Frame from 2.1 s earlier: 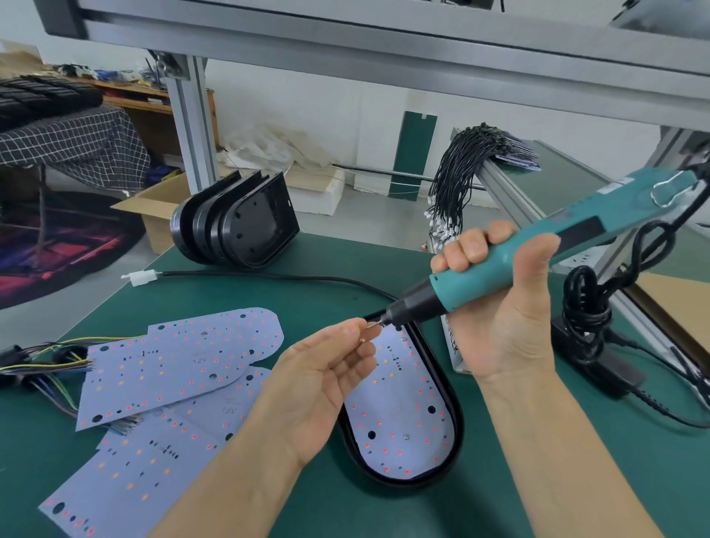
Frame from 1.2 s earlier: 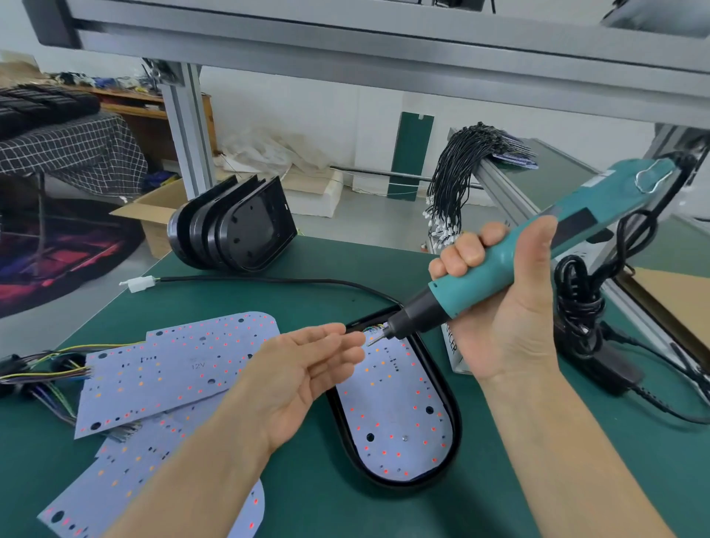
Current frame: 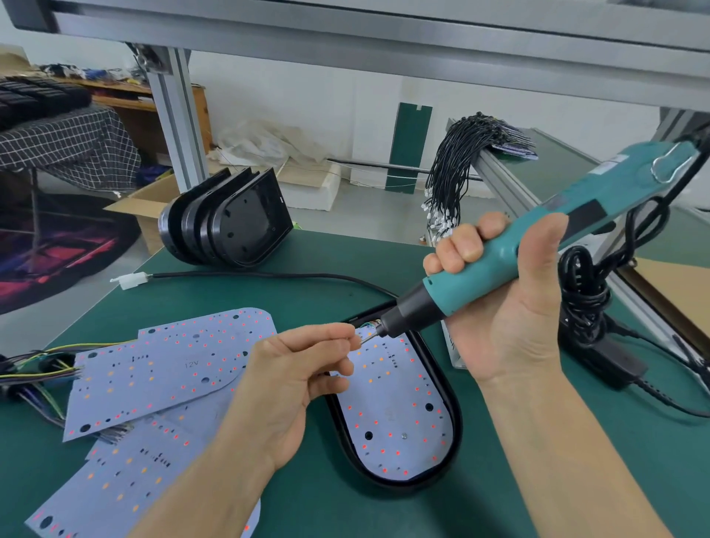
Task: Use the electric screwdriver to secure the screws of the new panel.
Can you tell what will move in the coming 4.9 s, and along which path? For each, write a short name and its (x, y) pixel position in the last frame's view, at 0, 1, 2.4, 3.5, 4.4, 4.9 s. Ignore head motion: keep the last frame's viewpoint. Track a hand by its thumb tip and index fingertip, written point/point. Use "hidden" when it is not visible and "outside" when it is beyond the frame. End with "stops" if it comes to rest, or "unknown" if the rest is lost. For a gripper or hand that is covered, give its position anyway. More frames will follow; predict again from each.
teal electric screwdriver: (530, 241) (524, 233) (533, 239) (547, 245) (469, 254) (439, 234)
small silver screw: (357, 344) (356, 337) (367, 350) (374, 333) (359, 340) (356, 341)
left hand: (349, 350)/(360, 338) (359, 353)/(368, 340) (363, 359)/(372, 353) (321, 352)/(297, 380) (374, 370)/(365, 362) (371, 370)/(366, 365)
right hand: (570, 223)/(486, 232) (578, 216)/(490, 225) (536, 229)/(479, 243) (556, 224)/(503, 246) (447, 238)/(436, 253) (400, 241)/(412, 252)

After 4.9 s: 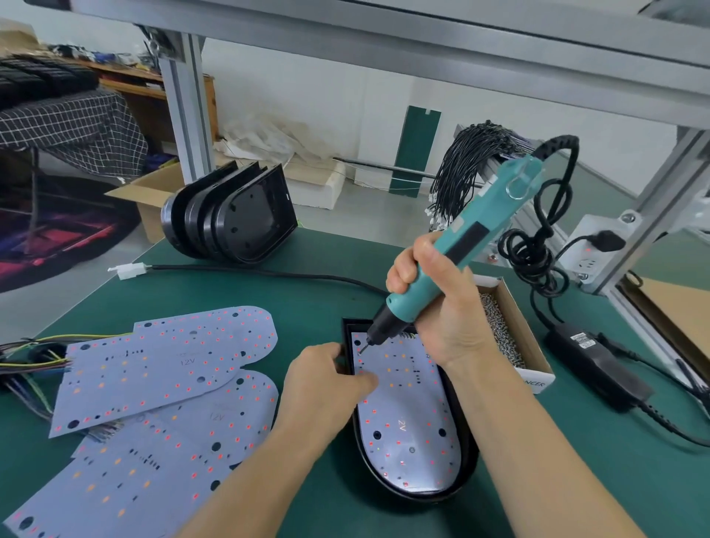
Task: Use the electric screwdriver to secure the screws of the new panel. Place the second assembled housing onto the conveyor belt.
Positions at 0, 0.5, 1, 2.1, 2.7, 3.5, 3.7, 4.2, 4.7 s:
teal electric screwdriver: (457, 246) (478, 261) (580, 244) (513, 428) stops
assembled black housing with LED panel and cable: (407, 407) (409, 412) (376, 393) (513, 325) (691, 341) outside outside outside outside
left hand: (373, 379)/(367, 373) (379, 381)/(375, 373) (342, 366)/(347, 362) (376, 252)/(471, 292) (348, 265)/(337, 254) (684, 358)/outside outside outside outside
right hand: (414, 249)/(425, 262) (421, 285)/(434, 274) (576, 227)/(529, 250) (494, 330)/(485, 298) (661, 349)/(645, 327) outside outside outside outside

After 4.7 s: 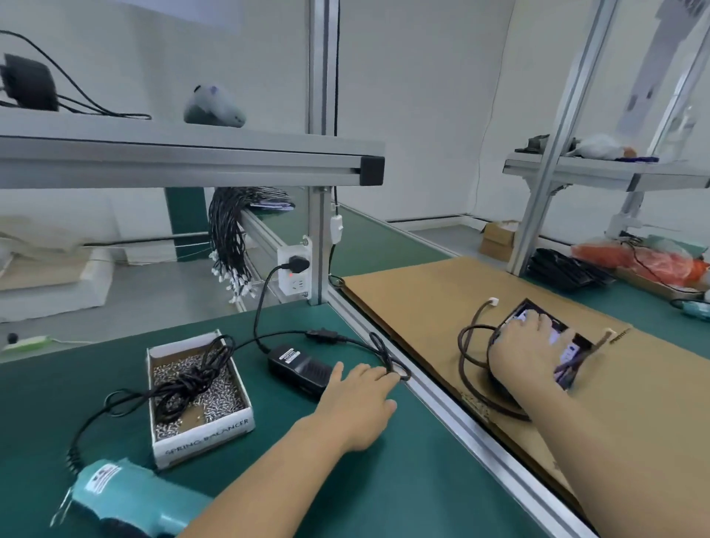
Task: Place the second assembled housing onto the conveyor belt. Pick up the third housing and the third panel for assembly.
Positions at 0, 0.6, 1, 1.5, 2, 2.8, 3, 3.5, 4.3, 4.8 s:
left hand: (390, 391)/(397, 364) outside outside outside outside (46, 502)/(71, 462) outside outside outside unknown
right hand: (509, 345)/(517, 329) (101, 407)/(110, 368) (27, 446)/(53, 395) (10, 483)/(25, 434) outside/(159, 464) (181, 469)/(187, 413) outside/(52, 465) outside outside outside

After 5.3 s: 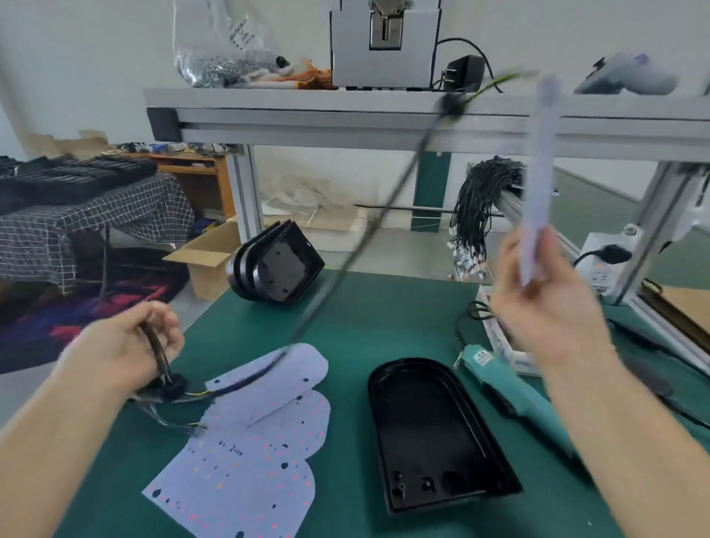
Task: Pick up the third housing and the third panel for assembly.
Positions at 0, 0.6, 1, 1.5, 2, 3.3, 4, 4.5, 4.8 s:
black plastic housing shell: (437, 433) (437, 433) (437, 433) (437, 433) (437, 433) (437, 433) (437, 433) (381, 385) (323, 337)
white LED panel with black cable: (539, 177) (513, 175) (595, 180) (605, 222) (668, 221) (485, 420) (514, 413) (594, 488) (543, 472)
white LED panel with black cable: (266, 383) (317, 363) stops
left hand: (151, 302)/(151, 308) (399, 384)/(369, 380) (561, 408)/(526, 381) (511, 407)/(460, 397) (503, 302)/(512, 319) (404, 264)/(427, 264) (371, 490)/(303, 497) (349, 414)/(344, 403) (296, 281)/(296, 273)
right hand: (540, 227)/(524, 220) (522, 215)/(511, 203) (570, 203)/(550, 187) (557, 245)/(544, 228) (635, 258)/(619, 236) (494, 418)/(508, 438) (513, 231)/(497, 229) (509, 250)/(488, 250) (496, 270)/(481, 287)

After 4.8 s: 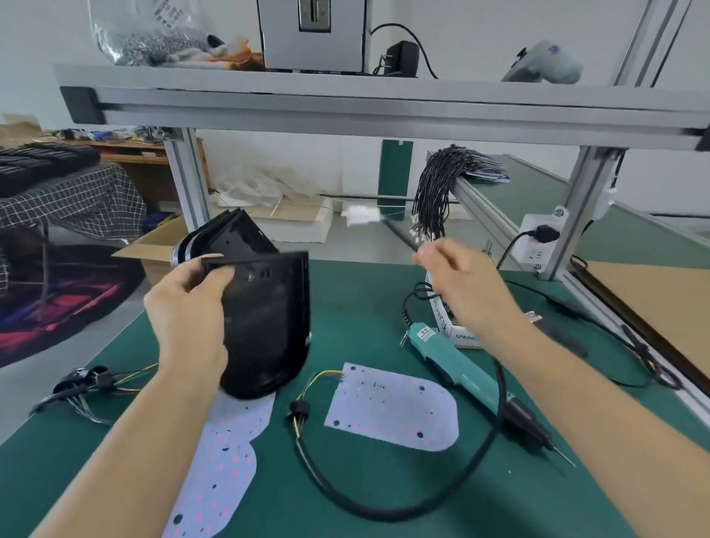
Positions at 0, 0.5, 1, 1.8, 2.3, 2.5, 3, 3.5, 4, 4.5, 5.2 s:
black plastic housing shell: (264, 322) (331, 311) (340, 293) (357, 316) (336, 292) (335, 285) (322, 286) (330, 276) (351, 296) (350, 291) (359, 305)
white LED panel with black cable: (392, 407) (381, 405) (380, 403) (384, 407) (381, 400) (350, 417) (369, 400) (387, 385) (386, 366) (377, 378) (381, 366)
left hand: (233, 267)/(231, 258) (289, 264)/(296, 274) (318, 255)/(319, 255) (344, 273)/(344, 264) (310, 252)/(309, 248) (310, 253)/(311, 243) (297, 252)/(295, 242) (296, 243)/(290, 244) (343, 298)/(342, 261) (350, 307)/(361, 258) (345, 318)/(359, 260)
right hand: (424, 248)/(412, 265) (384, 278)/(386, 293) (367, 283)/(368, 303) (336, 300)/(345, 301) (334, 300)/(339, 297) (314, 341)/(299, 352) (372, 293)/(363, 303) (279, 457)/(281, 362) (351, 267)/(363, 265) (357, 268)/(351, 268) (359, 284)/(382, 285)

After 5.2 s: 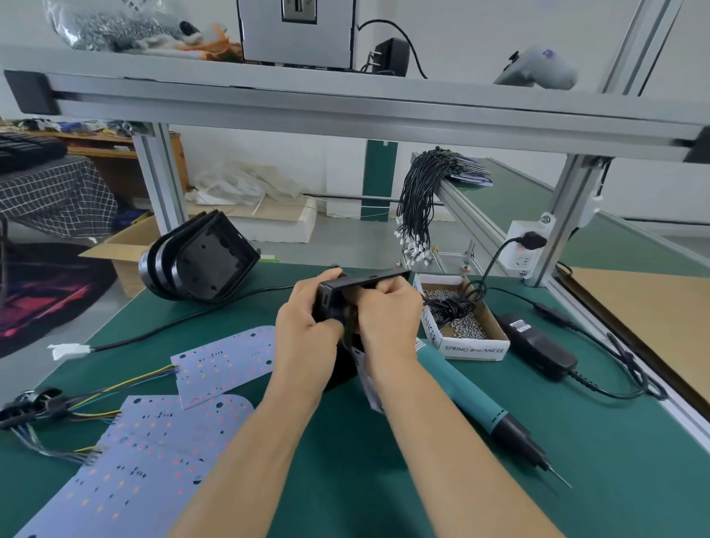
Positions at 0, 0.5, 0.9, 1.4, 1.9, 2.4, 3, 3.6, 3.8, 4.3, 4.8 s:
black plastic housing shell: (346, 322) (336, 323) (369, 350) (366, 362) (350, 346) (336, 331) (365, 367) (350, 362) (346, 365) (343, 376) (347, 385)
white LED panel with black cable: (369, 386) (373, 403) (320, 462) (304, 473) (354, 455) (370, 433) (364, 349) (348, 362) (346, 366) (343, 377) (347, 386)
left hand: (330, 334)/(346, 272) (321, 320)/(327, 281) (347, 297)/(348, 288) (346, 317)/(349, 305) (333, 303)/(325, 298) (319, 296)/(316, 293) (324, 295)/(348, 305) (325, 297)/(338, 312) (327, 312)/(330, 313) (313, 292)/(313, 329) (326, 313)/(327, 326)
right hand: (346, 296)/(370, 298) (338, 291)/(325, 288) (359, 283)/(351, 313) (353, 283)/(353, 294) (370, 278)/(362, 296) (373, 388)/(374, 378) (393, 317)/(383, 312) (377, 323)/(394, 341) (379, 326)/(410, 337) (367, 322)/(362, 323) (366, 329)/(360, 328)

